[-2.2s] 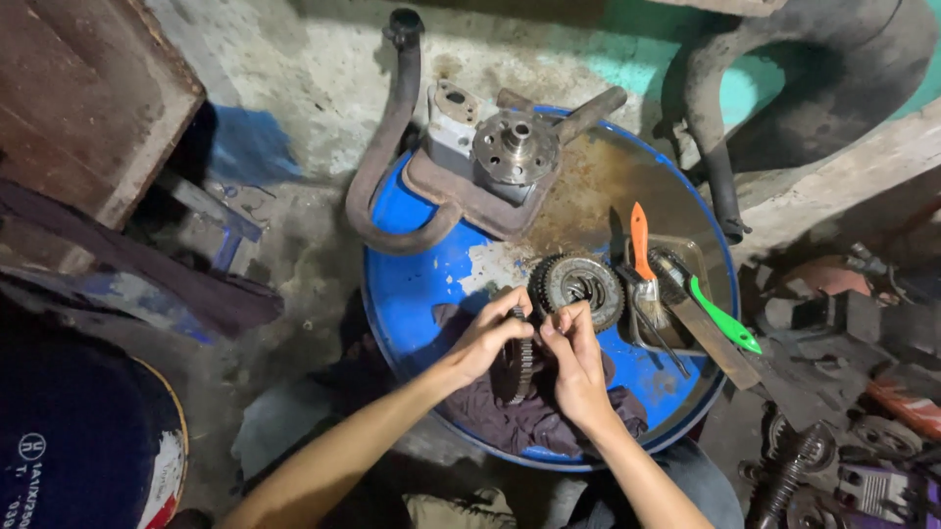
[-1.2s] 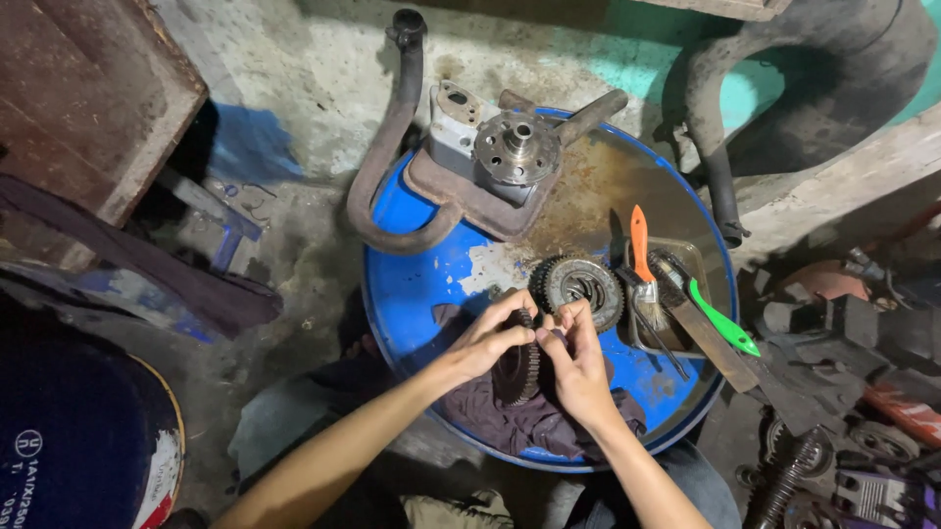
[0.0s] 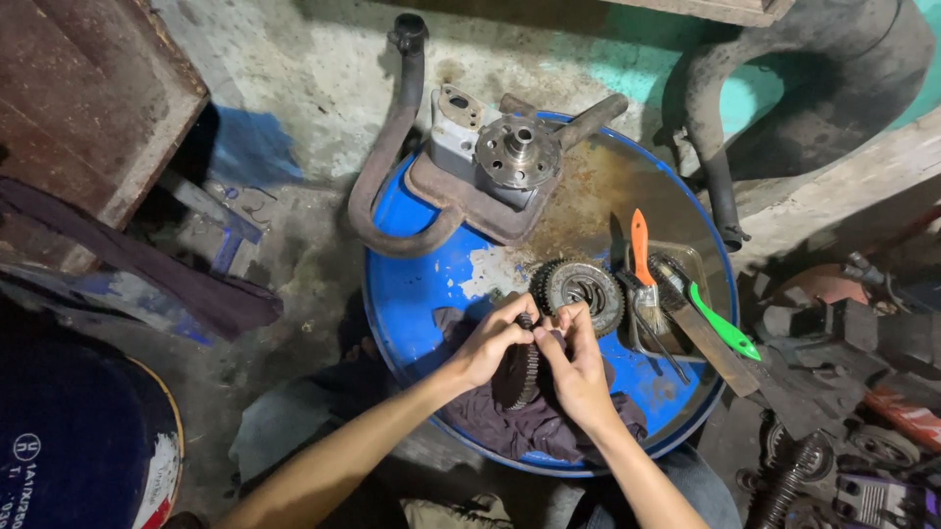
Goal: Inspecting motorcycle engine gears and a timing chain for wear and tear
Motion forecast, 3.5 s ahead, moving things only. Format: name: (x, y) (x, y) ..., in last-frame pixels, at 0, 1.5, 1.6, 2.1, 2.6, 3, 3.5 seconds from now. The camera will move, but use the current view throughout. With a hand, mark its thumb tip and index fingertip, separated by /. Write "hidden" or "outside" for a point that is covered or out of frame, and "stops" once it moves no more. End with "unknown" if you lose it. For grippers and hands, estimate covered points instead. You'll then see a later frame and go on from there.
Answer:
dark toothed metal gear: (518, 364) (522, 356) (526, 356) (523, 349) (530, 350) stops
small thin metal piece: (556, 336) (580, 313) (582, 315) hidden hidden hidden (555, 345)
left hand: (531, 335)/(530, 329) (541, 415)/(534, 320) (538, 408)/(538, 316) (523, 394)/(546, 311) (529, 394)/(548, 315) (527, 392)/(545, 316) (536, 394)/(545, 319)
right hand: (542, 330)/(562, 332) (567, 316)/(566, 302) (569, 315)/(565, 305) (543, 350)/(543, 346) (548, 359)/(544, 362) (547, 351)/(545, 352) (550, 356)/(555, 360)

